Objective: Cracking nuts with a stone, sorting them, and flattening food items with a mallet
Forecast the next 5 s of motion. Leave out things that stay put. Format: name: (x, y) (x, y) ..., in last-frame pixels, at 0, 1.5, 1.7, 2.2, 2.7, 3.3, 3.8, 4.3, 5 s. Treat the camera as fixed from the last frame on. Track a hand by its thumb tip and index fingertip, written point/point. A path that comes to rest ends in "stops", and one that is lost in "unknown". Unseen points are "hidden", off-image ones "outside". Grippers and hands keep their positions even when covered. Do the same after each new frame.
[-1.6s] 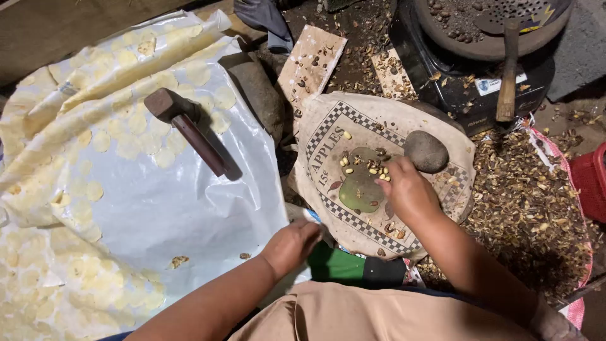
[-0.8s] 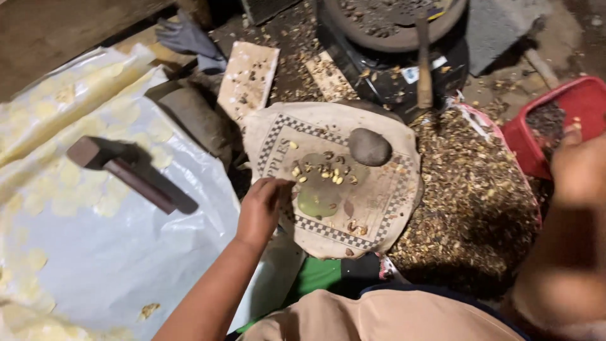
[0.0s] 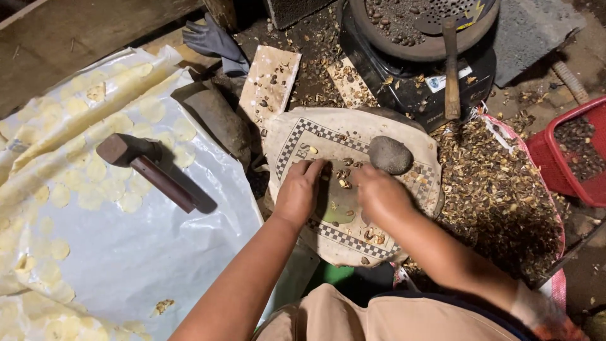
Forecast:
mallet with dark red handle: (138, 164) (138, 164) (138, 164) (138, 164) (140, 165) (75, 203) (65, 211) (106, 218) (92, 222)
handful of pale shelled kernels: (341, 180) (301, 188) (299, 196) hidden hidden hidden hidden hidden hidden
left hand: (319, 181)/(323, 165) (288, 174)/(306, 172) (293, 181)/(304, 178) (207, 159)/(220, 149) (60, 242)/(63, 231) (102, 224)/(97, 223) (84, 235)/(82, 225) (57, 235)/(65, 231) (83, 236)/(81, 235)
right hand: (362, 192)/(356, 185) (313, 178)/(308, 168) (331, 183)/(329, 178) (307, 138)/(299, 128) (139, 175)/(160, 156) (80, 212)/(103, 195) (69, 222)/(94, 202) (112, 227)/(131, 203) (99, 228)/(116, 210)

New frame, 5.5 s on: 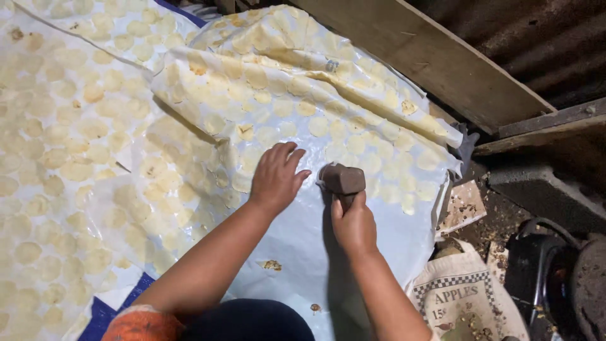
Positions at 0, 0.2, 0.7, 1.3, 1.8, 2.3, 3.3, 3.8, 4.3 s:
mallet with dark red handle: (346, 191) (352, 183) (353, 177) (327, 158) (384, 124) (340, 146) (359, 165) (333, 172) (331, 170)
left hand: (309, 172)/(304, 154) (288, 163)/(287, 154) (288, 161)/(294, 158) (289, 160)/(286, 145) (310, 149)/(310, 145) (280, 162)/(284, 157) (285, 163)/(289, 154) (278, 187)/(276, 175) (285, 157)/(286, 141)
right hand: (339, 204)/(355, 204) (341, 189)/(357, 194) (342, 189)/(361, 185) (320, 169)/(337, 169) (361, 134)/(365, 148) (327, 151)/(345, 154) (345, 173)/(358, 184) (325, 187)/(344, 185) (320, 178)/(337, 181)

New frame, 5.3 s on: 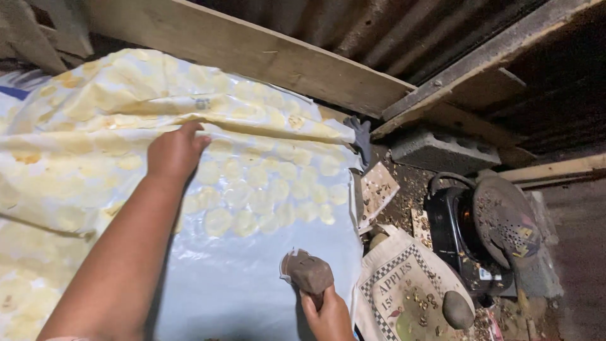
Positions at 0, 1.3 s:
mallet with dark red handle: (311, 282) (273, 242)
left hand: (206, 140)/(197, 129) (210, 264)/(192, 221)
right hand: (307, 298)/(316, 285) (275, 267)/(286, 253)

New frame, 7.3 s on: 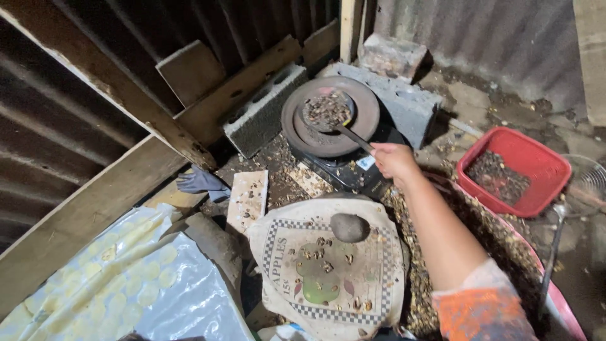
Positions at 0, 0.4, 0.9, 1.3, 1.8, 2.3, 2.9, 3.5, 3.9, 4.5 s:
perforated metal spatula with wooden handle: (345, 130) (348, 139) (340, 141) (340, 141) (340, 141) (340, 141) (336, 134) (350, 116) (348, 122) (418, 95)
long-handled wire strainer: hidden (568, 206) (568, 206) (560, 215) (563, 206) (298, 100) (237, 130) (310, 144) (315, 141) (312, 147)
batch of brown roasted nuts: (327, 108) (327, 108) (327, 108) (327, 108) (327, 108) (327, 108) (327, 108) (333, 99) (326, 112) (314, 125)
right hand: (375, 154)/(373, 144) (376, 160)/(374, 152) (445, 212)/(448, 206) (535, 276)/(543, 284) (522, 209)/(537, 206) (311, 199)/(312, 198) (355, 158)/(353, 150) (381, 147)/(380, 134) (371, 160)/(368, 145) (417, 174)/(425, 144)

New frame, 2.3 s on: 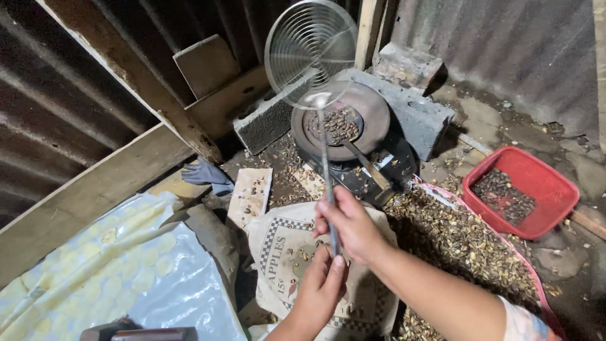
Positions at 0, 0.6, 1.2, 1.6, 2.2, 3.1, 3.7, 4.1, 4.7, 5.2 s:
perforated metal spatula with wooden handle: (352, 148) (350, 144) (367, 127) (364, 133) (437, 114) (503, 192) stops
long-handled wire strainer: (321, 109) (258, 131) (326, 151) (330, 149) (326, 154) (326, 154) (328, 154) (346, 143) (344, 119) (344, 143)
batch of brown roasted nuts: (336, 125) (336, 125) (352, 109) (343, 121) (331, 133) (331, 133) (331, 133) (332, 126) (326, 93) (322, 130)
left hand: (341, 262)/(346, 264) (272, 224)/(280, 233) (314, 205)/(319, 216) (316, 203)/(322, 213) (303, 249)/(301, 241) (301, 298)/(306, 286) (313, 297)/(314, 288) (314, 311)/(314, 287) (314, 311)/(314, 285) (322, 271)/(330, 270)
right hand: (323, 205)/(324, 204) (368, 169)/(366, 161) (395, 162)/(395, 148) (384, 173)/(382, 158) (429, 192)/(439, 163) (318, 280)/(307, 267) (320, 194)/(322, 201) (379, 189)/(378, 177) (390, 178)/(385, 162) (401, 181)/(392, 168)

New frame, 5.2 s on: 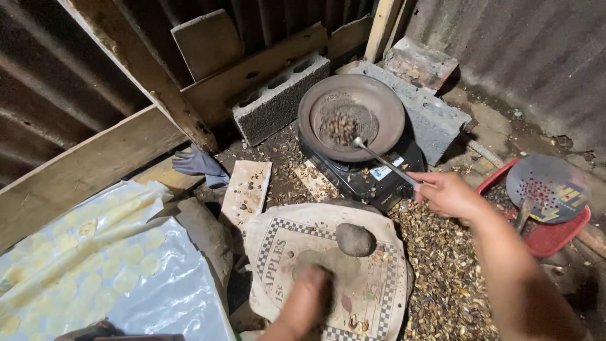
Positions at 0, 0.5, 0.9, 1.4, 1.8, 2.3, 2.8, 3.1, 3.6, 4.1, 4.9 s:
round grey stone: (355, 240) (355, 240) (355, 240) (355, 240) (345, 236) (364, 266) (344, 267) (340, 270) (326, 264) (325, 265) (311, 267)
left hand: (327, 280)/(336, 279) (337, 299)/(341, 289) (312, 281)/(317, 269) (292, 230)/(316, 224) (325, 274)/(328, 266) (322, 272)/(321, 265) (321, 278)/(319, 264) (316, 272)/(314, 264) (308, 279)/(307, 270) (307, 272)/(303, 264) (300, 281)/(298, 269)
right hand: (422, 190)/(411, 174) (334, 131)/(351, 120) (337, 133)/(335, 124) (325, 205)/(317, 194) (343, 259)/(339, 226) (360, 274)/(362, 249) (340, 277)/(338, 254) (340, 284)/(340, 261) (325, 274)/(323, 252) (324, 270)/(324, 249) (312, 275)/(307, 252)

